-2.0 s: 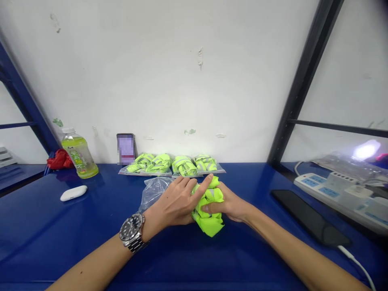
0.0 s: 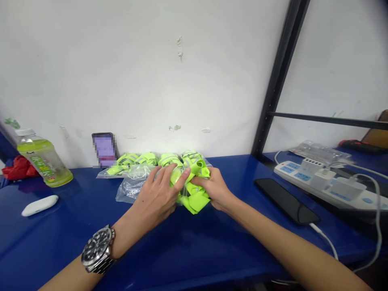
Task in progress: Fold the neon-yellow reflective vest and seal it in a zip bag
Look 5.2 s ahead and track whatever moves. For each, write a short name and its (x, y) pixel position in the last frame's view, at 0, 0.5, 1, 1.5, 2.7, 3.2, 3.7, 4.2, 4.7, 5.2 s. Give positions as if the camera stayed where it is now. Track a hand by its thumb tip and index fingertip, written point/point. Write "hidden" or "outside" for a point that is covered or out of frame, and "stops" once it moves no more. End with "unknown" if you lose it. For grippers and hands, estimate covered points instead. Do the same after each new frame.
clear plastic zip bag: (141, 184) (144, 189) (149, 188) (151, 185) (153, 181) (152, 180) (150, 190) (155, 184) (147, 186) (150, 188)
left hand: (171, 198)/(188, 170) (176, 197)/(182, 175) (178, 194)/(190, 168) (181, 192)/(187, 167) (184, 188)/(209, 182) (182, 191)/(198, 179) (189, 196)/(213, 192) (188, 201)/(201, 176) (177, 196)/(184, 175) (177, 192)/(188, 174)
right hand: (187, 180)/(190, 175) (186, 184)/(189, 180) (186, 181)/(188, 177) (194, 202)/(189, 189) (191, 184)/(192, 175) (188, 190)/(191, 182) (185, 187)/(186, 177) (190, 182)/(192, 172) (195, 207)/(188, 178) (187, 193)/(195, 175)

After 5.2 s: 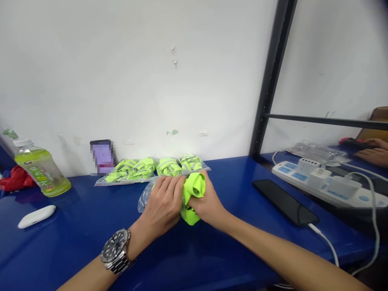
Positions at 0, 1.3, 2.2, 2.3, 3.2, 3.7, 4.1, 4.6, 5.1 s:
neon-yellow reflective vest: (189, 196) (186, 197) (186, 202) (187, 197) (187, 205) (187, 211) (190, 206) (184, 204) (182, 207)
clear plastic zip bag: (149, 194) (148, 192) (165, 191) (167, 187) (163, 196) (167, 203) (161, 194) stops
left hand: (176, 197)/(186, 179) (183, 195)/(203, 189) (180, 201)/(180, 208) (181, 199)/(182, 202) (177, 201)/(186, 185) (180, 202)/(185, 189) (179, 200)/(188, 181) (177, 198)/(183, 180) (175, 202)/(195, 186)
right hand: (185, 197)/(193, 180) (185, 193)/(189, 169) (191, 205)/(187, 205) (189, 199)/(191, 195) (181, 195)/(192, 184) (181, 208)/(188, 184) (182, 196)/(191, 175) (192, 208)/(184, 168) (183, 205)/(188, 165)

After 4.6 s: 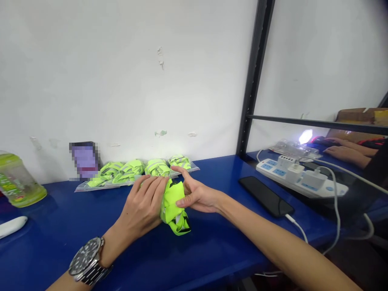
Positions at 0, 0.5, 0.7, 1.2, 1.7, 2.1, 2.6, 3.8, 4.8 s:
neon-yellow reflective vest: (171, 205) (170, 209) (169, 202) (175, 203) (169, 212) (166, 213) (168, 210) (165, 219) (168, 204)
clear plastic zip bag: (146, 196) (145, 195) (147, 193) (149, 190) (152, 187) (146, 195) (148, 192) (142, 207) (160, 192)
left hand: (165, 200)/(170, 182) (162, 204)/(181, 187) (163, 203)/(191, 193) (172, 203)/(176, 178) (172, 210)/(174, 192) (169, 212)/(174, 192) (168, 210)/(179, 192) (163, 217)/(185, 205) (161, 201)/(161, 208)
right hand: (178, 209)/(171, 169) (171, 207)/(176, 166) (168, 204)/(176, 163) (169, 198)/(174, 165) (172, 216)/(172, 169) (173, 213)/(176, 167) (171, 211)/(175, 168) (174, 207)/(173, 174) (174, 199)/(167, 188)

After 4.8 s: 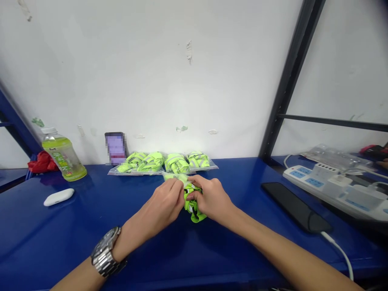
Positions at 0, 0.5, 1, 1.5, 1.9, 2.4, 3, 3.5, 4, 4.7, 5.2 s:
neon-yellow reflective vest: (189, 196) (189, 196) (183, 190) (181, 186) (181, 188) (182, 192) (186, 191) (189, 190) (187, 192) (186, 188) (189, 188)
clear plastic zip bag: (181, 184) (184, 183) (180, 180) (179, 183) (177, 185) (180, 186) (182, 185) (185, 185) (185, 187) (186, 185) (188, 186)
left hand: (182, 192)/(181, 199) (182, 194)/(180, 201) (178, 190)/(179, 191) (180, 195)/(181, 199) (183, 198)/(180, 206) (181, 196)/(176, 201) (184, 196)/(180, 204) (185, 205)/(187, 212) (175, 198)/(178, 199) (175, 199)/(176, 204) (181, 201)/(182, 209)
right hand: (193, 192)/(187, 180) (193, 189)/(193, 190) (182, 204)/(181, 187) (191, 207)/(179, 190) (196, 199)/(185, 174) (189, 195)/(187, 189) (189, 196)/(186, 188) (198, 197)/(192, 187) (185, 201)/(185, 186) (186, 198)/(186, 187) (189, 191)/(191, 182)

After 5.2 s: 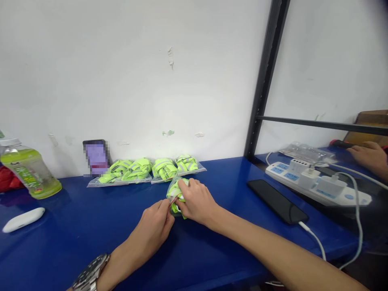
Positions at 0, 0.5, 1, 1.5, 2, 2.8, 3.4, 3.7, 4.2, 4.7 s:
neon-yellow reflective vest: (177, 195) (181, 196) (179, 192) (181, 193) (176, 197) (177, 197) (175, 187) (175, 200) (178, 209) (175, 209)
clear plastic zip bag: (176, 192) (179, 192) (177, 189) (180, 193) (175, 197) (176, 198) (174, 189) (174, 202) (180, 213) (173, 214)
left hand: (169, 210)/(170, 217) (172, 207)/(169, 219) (171, 198)/(167, 211) (174, 204)/(172, 221) (174, 204)/(167, 226) (174, 211)/(161, 230) (184, 187)/(177, 178) (178, 189)/(177, 181) (183, 199)/(184, 194) (178, 196)/(181, 187)
right hand: (177, 198)/(180, 189) (177, 205)/(178, 182) (179, 192)/(179, 176) (184, 190)/(189, 185) (178, 201)/(184, 192) (185, 185)/(194, 187) (183, 176)/(187, 174) (183, 181)/(181, 182) (185, 189)/(186, 197) (180, 196)/(184, 202)

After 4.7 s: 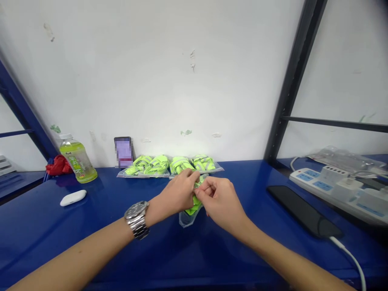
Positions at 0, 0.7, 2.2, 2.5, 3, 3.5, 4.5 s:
neon-yellow reflective vest: (194, 203) (197, 178) (196, 183) (196, 184) (197, 184) (198, 185) (198, 192)
clear plastic zip bag: (192, 207) (198, 178) (196, 181) (196, 183) (197, 182) (198, 183) (198, 190)
left hand: (195, 191)/(199, 183) (184, 167)/(192, 170) (180, 165)/(180, 163) (180, 164)/(177, 166) (173, 165)/(173, 168) (175, 167)/(174, 169) (180, 172)/(179, 176)
right hand: (199, 191)/(204, 198) (224, 173)/(211, 176) (216, 167)/(211, 160) (214, 172)/(215, 172) (216, 174)/(217, 173) (219, 169)/(219, 171) (218, 171)/(218, 175)

